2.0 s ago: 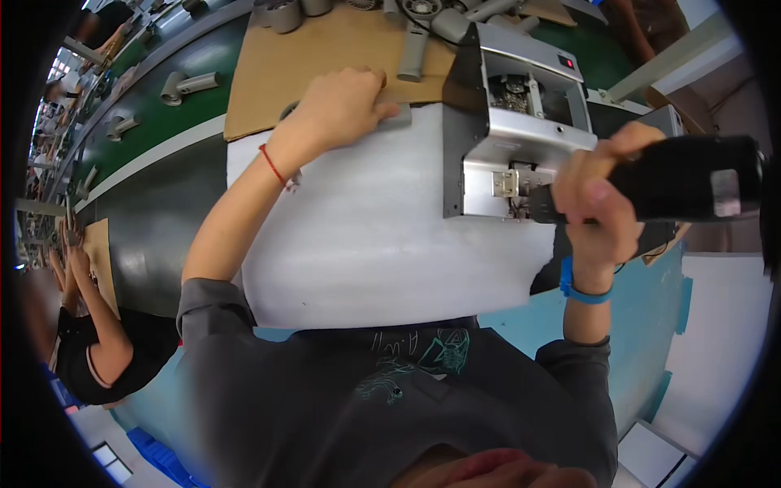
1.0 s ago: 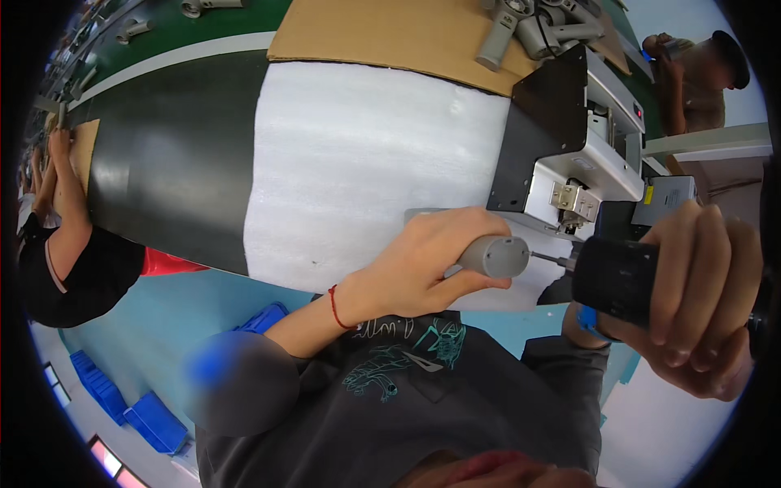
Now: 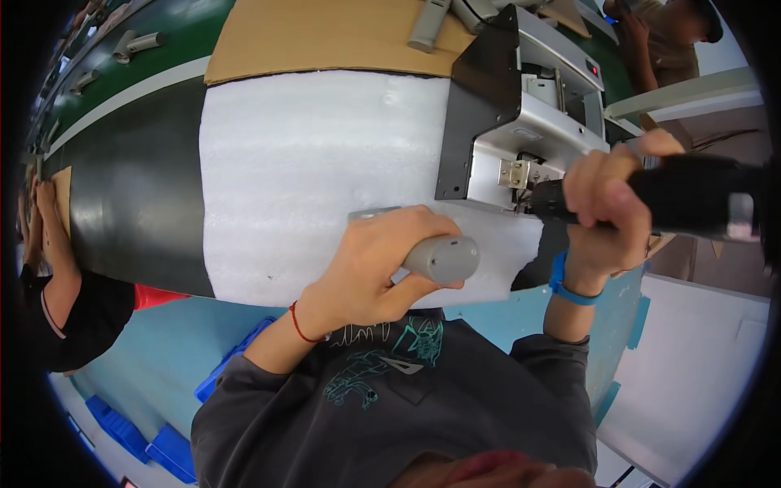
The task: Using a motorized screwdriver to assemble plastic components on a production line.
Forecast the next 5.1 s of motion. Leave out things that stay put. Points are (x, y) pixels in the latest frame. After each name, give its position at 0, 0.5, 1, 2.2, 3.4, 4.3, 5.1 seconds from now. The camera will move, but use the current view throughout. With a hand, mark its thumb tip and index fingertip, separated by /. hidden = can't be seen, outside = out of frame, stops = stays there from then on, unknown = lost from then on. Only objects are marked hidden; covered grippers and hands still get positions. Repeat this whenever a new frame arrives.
black electric screwdriver: (653, 198) (654, 298) (638, 281) (631, 277) (665, 197) (664, 296) (646, 294)
gray handheld fan: (421, 248) (429, 246) (421, 247) (402, 251) (143, 24) stops
gray handheld fan: hidden hidden hidden hidden outside (407, 282) (395, 255)
left hand: (453, 281)/(452, 235) (485, 290)/(492, 223) (482, 292)/(494, 231) (485, 298)/(483, 238) outside (485, 295)/(476, 238) (488, 309)/(483, 252)
right hand: (620, 188)/(650, 119) (711, 363)/(748, 312) (699, 356)/(689, 336) (729, 332)/(762, 256) (650, 207)/(677, 157) (730, 340)/(750, 304) (689, 358)/(702, 320)

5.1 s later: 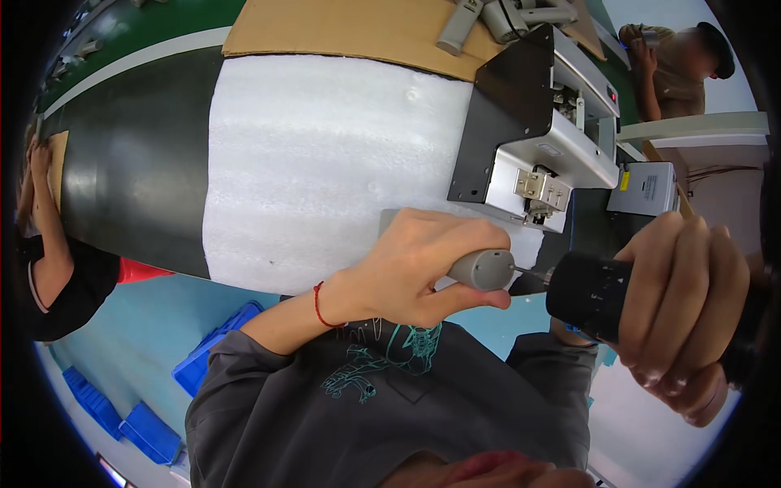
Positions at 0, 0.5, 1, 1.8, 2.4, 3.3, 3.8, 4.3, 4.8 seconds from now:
black electric screwdriver: (647, 307) (656, 288) (644, 221) (654, 290) (654, 299) (686, 275) (668, 248) (654, 257) (658, 307)
gray handheld fan: (458, 254) (459, 251) (456, 253) (450, 251) (453, 253) (324, 113) (190, 1) stops
gray handheld fan: (461, 23) (461, 23) (461, 23) (461, 23) (461, 23) (461, 23) (466, 8) (403, 76) (431, 254)
left hand: (497, 311)/(498, 256) (498, 304)/(496, 255) (483, 313)/(489, 260) (508, 307)/(507, 257) (510, 303)/(512, 256) (409, 149)/(396, 112) (445, 39)/(420, 33) (426, 92)/(414, 56) (484, 300)/(478, 258)
right hand: (683, 366)/(694, 335) (673, 370)/(689, 335) (620, 221)/(654, 173) unknown

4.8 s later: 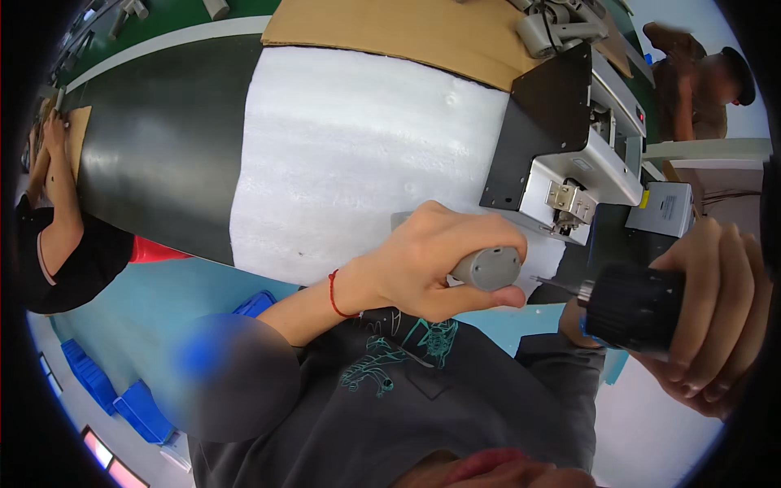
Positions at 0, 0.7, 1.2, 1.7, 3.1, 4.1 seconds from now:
black electric screwdriver: (671, 317) (657, 307) (666, 249) (667, 334) (695, 285) (671, 248)
gray handheld fan: (470, 256) (477, 266) (474, 265) (485, 264) (433, 154) outside
left hand: (513, 303)/(512, 263) (525, 315)/(520, 273) (515, 316)/(515, 273) (523, 310)/(523, 273) (486, 165)/(471, 141) outside
right hand: (722, 337)/(740, 309) (719, 304)/(747, 266) (651, 242)/(693, 194) (704, 386)/(741, 343) (720, 290)/(739, 264) (656, 239)/(675, 203)

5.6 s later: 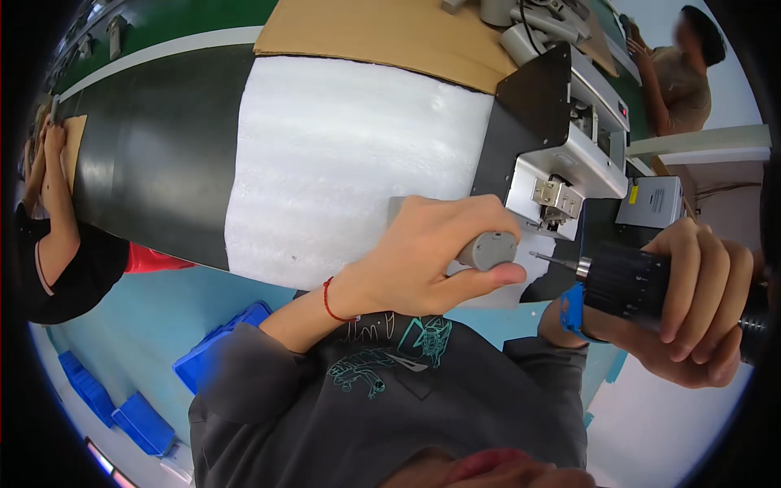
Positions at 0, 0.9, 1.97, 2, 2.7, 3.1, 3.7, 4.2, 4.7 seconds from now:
black electric screwdriver: (665, 290) (654, 288) (670, 295) (671, 300) (645, 279) (685, 265) (670, 239) (666, 279) (653, 288)
gray handheld fan: (470, 240) (467, 236) (489, 234) (487, 237) (467, 237) (306, 39) outside outside hidden
gray handheld fan: outside outside outside outside outside outside outside (523, 136) (465, 240)
left hand: (510, 278)/(505, 243) (523, 291)/(517, 252) (529, 290)/(517, 255) (531, 289)/(520, 255) (534, 286)/(522, 248) (378, 47)/(359, 36) (460, 10)/outside (487, 142)/(486, 99) (510, 282)/(508, 241)
right hand: (722, 353)/(747, 307) (703, 289)/(716, 247) (711, 330)/(729, 305) (721, 347)/(722, 335) (692, 337)/(724, 273) (702, 291)/(736, 244) (632, 231)/(671, 196) (703, 297)/(735, 253) (724, 310)/(750, 266)

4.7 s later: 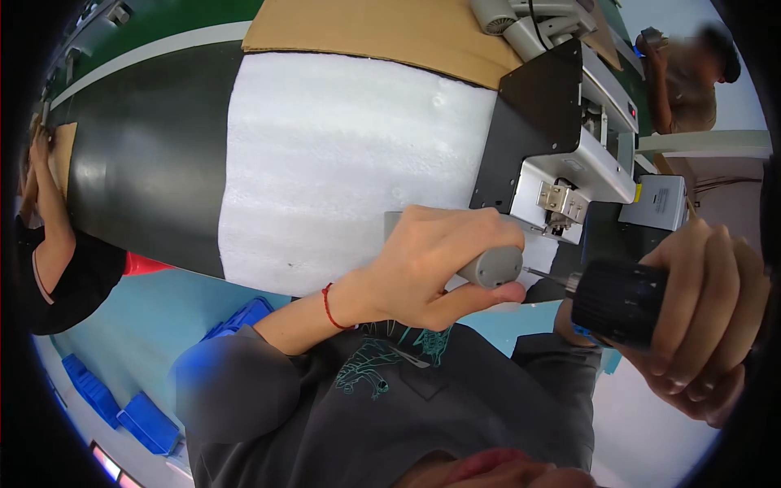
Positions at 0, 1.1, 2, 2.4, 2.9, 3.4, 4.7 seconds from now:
black electric screwdriver: (659, 311) (657, 309) (683, 292) (657, 245) (661, 330) (657, 327) (680, 259)
gray handheld fan: (470, 254) (481, 255) (473, 258) (475, 258) (474, 260) (473, 259) outside
left hand: (514, 295)/(514, 253) (528, 296)/(523, 255) (523, 302)/(520, 257) (525, 312)/(505, 262) (530, 303)/(526, 256) (531, 304)/(528, 254) outside
right hand: (725, 339)/(755, 297) (690, 399)/(709, 364) (710, 363)/(731, 343) (632, 246)/(671, 206) unknown

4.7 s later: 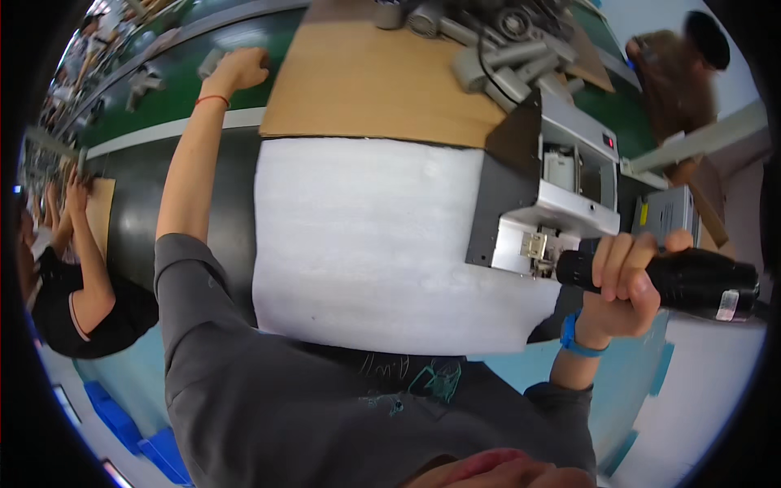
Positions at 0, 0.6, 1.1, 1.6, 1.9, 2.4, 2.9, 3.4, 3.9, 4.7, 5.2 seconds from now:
black electric screwdriver: (659, 278) (644, 259) (646, 332) (605, 340) (582, 328) (545, 324) (644, 283) (641, 343) (650, 333) (618, 310) (659, 274)
gray handheld fan: (488, 63) (477, 78) (417, 218) (444, 295) (448, 301) (454, 296) (452, 303) (463, 298) (466, 298) (474, 287) (219, 61)
left hand: (264, 73)/(263, 57) (512, 56)/(499, 45) (444, 236)/(451, 211) (480, 330)/(473, 290) (486, 335)/(477, 296) (491, 338)/(476, 293) (495, 335)/(480, 294) (498, 337)/(501, 291) (503, 336)/(505, 290) (516, 323)/(510, 282) (295, 50)/(292, 34)
right hand: (641, 280)/(673, 226) (618, 272)/(637, 232) (661, 347)/(692, 305) (683, 375)/(710, 313) (662, 348)/(689, 272) (614, 347)/(635, 251) (655, 295)/(710, 214) (683, 397)/(722, 352) (701, 416)/(703, 394) (672, 341)/(696, 255) (657, 276)/(682, 227)

